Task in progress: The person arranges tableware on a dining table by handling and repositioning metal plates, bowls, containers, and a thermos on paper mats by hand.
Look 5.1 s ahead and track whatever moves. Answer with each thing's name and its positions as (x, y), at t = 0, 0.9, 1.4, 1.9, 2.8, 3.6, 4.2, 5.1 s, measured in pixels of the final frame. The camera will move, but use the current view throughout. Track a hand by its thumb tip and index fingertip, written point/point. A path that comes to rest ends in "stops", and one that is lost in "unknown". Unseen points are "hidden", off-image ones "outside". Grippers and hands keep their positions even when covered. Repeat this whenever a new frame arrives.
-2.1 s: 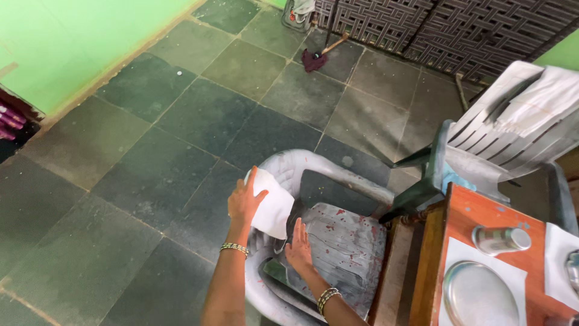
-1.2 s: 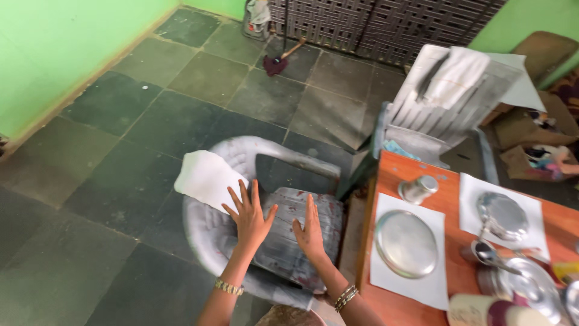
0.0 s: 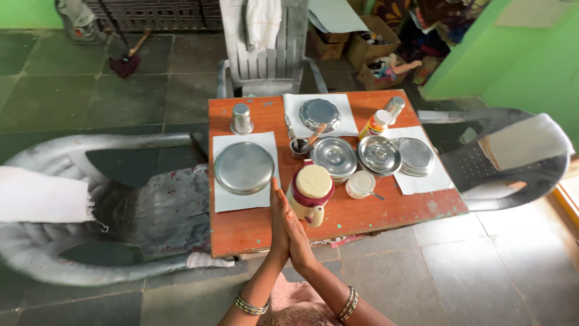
cream and maroon thermos: (309, 191) (311, 189) (307, 187) (303, 180) stops
small white container with spoon: (360, 185) (360, 185) (360, 185) (360, 185) (360, 185) (360, 185) (360, 185) (376, 196)
left hand: (281, 198)/(274, 178) (314, 194)/(317, 178) (312, 197)/(312, 174) (308, 189)/(308, 167) (305, 188)/(308, 166) (300, 183)/(302, 164) (348, 207)/(339, 195) (371, 204)/(357, 196)
right hand: (289, 214)/(281, 195) (320, 192)/(324, 177) (319, 185)/(318, 172) (315, 177)/(315, 164) (313, 179)/(315, 166) (347, 205)/(343, 197) (370, 197)/(372, 192) (381, 202)/(375, 200)

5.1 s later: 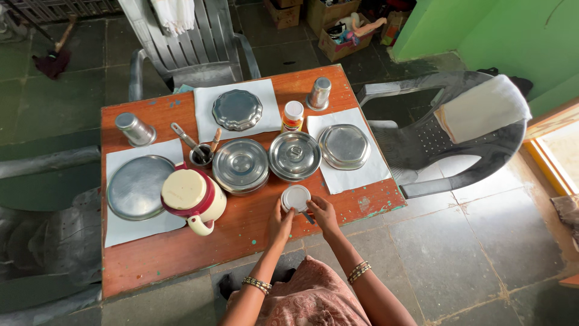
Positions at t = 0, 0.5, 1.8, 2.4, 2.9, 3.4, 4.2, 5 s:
small white container with spoon: (296, 199) (313, 194) (316, 189) stops
left hand: (293, 208)/(282, 197) (309, 200)/(297, 187) (303, 204)/(291, 193) (273, 203)/(263, 182) (231, 216)/(240, 192) (172, 223)/(166, 192) (160, 210)/(162, 192) (179, 217)/(165, 182)
right hand: (309, 201)/(306, 199) (325, 201)/(324, 199) (333, 197)/(340, 183) (267, 221)/(264, 193) (237, 235)/(226, 201) (205, 207)/(214, 179) (206, 217)/(210, 210) (216, 213)/(215, 212)

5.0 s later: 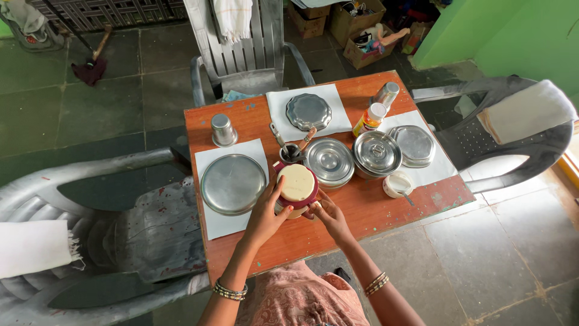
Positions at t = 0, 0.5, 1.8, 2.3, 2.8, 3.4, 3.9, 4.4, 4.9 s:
cream and maroon thermos: (296, 189) (293, 190) (310, 199) (292, 194) (292, 196) (291, 187) (284, 182) stops
left hand: (292, 207)/(282, 174) (288, 209)/(279, 175) (279, 237)/(278, 212) (274, 231)/(266, 211) (270, 209)/(256, 181) (295, 205)/(281, 175) (295, 202)/(284, 174) (299, 196)/(284, 171) (293, 196)/(283, 173)
right hand: (315, 205)/(307, 206) (313, 204)/(308, 196) (333, 214)/(330, 207) (314, 208)/(309, 208) (312, 210)/(308, 207) (307, 203)/(305, 197) (297, 201)/(295, 191) (316, 200)/(322, 186) (322, 197)/(320, 174)

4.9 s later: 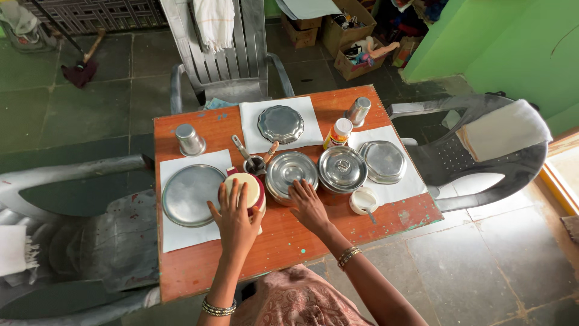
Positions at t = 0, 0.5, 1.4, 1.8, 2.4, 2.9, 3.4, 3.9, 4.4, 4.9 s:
steel container with flat ringed lid: (292, 176) (294, 178) (307, 200) stops
steel pot with knobbed lid: (342, 169) (342, 169) (342, 169) (342, 169) (342, 169) (340, 168) (338, 167) (320, 163) (307, 156) (310, 154)
left hand: (254, 209)/(245, 185) (255, 207)/(246, 182) (295, 214)/(295, 192) (302, 213)/(300, 194) (312, 207)/(312, 188) (324, 182)/(315, 165) (320, 175)/(314, 167) (301, 172)/(291, 159) (287, 171)/(276, 159) (295, 170)/(278, 157)
right hand: (291, 209)/(291, 186) (296, 200)/(290, 183) (302, 232)/(297, 212) (308, 238)/(300, 218) (351, 192)/(357, 175) (356, 180)/(364, 170) (354, 182)/(354, 173) (335, 177)/(337, 169) (325, 166)/(324, 157) (325, 167)/(327, 157)

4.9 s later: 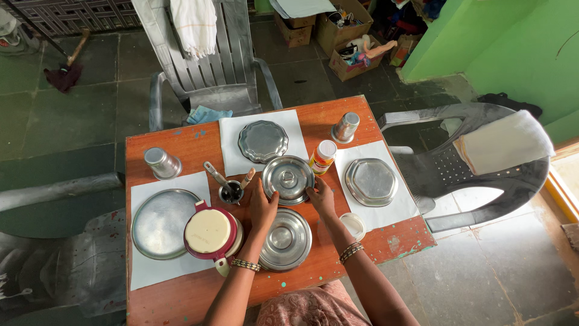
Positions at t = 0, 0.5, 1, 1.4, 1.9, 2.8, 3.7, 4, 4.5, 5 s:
yellow jar with white lid: (323, 156) (323, 156) (323, 156) (323, 156) (323, 156) (324, 175) (317, 207) (312, 212) stops
left hand: (276, 192)/(259, 178) (281, 204)/(259, 186) (295, 226)/(271, 204) (298, 231)/(275, 209) (302, 227)/(276, 203) (303, 229)/(282, 202) (302, 237)/(281, 209) (302, 235)/(279, 211) (284, 238)/(273, 210) (260, 248)/(267, 230)
right hand: (308, 188)/(311, 176) (313, 195)/(324, 179) (314, 222)/(321, 204) (313, 229)/(315, 211) (320, 181)/(331, 157) (319, 175)/(321, 151) (309, 207)/(314, 180) (304, 210)/(319, 181) (290, 244)/(276, 212) (262, 225)/(253, 198)

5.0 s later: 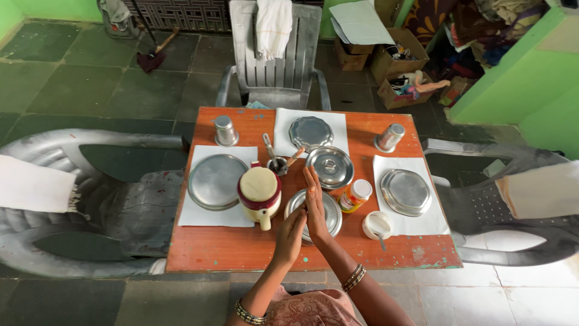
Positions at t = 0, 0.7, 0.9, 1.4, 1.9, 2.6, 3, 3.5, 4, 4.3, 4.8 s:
cream and maroon thermos: (260, 192) (264, 188) (265, 188) (266, 193) (271, 198) (270, 197) (263, 194) (266, 199) stops
left hand: (302, 214)/(308, 203) (261, 193)/(255, 174) (267, 194)/(259, 173) (267, 203)/(262, 180) (271, 210)/(267, 186) (267, 210)/(266, 186) (285, 204)/(282, 179) (331, 239)/(325, 208) (329, 235)/(319, 204) (329, 245)/(319, 206) (323, 240)/(323, 206)
right hand: (312, 189)/(306, 169) (263, 213)/(283, 187) (262, 219)/(284, 187) (269, 223)/(286, 188) (269, 231)/(290, 199) (295, 222)/(303, 202) (342, 207)/(346, 194) (345, 213)/(368, 190) (343, 211)/(354, 190) stops

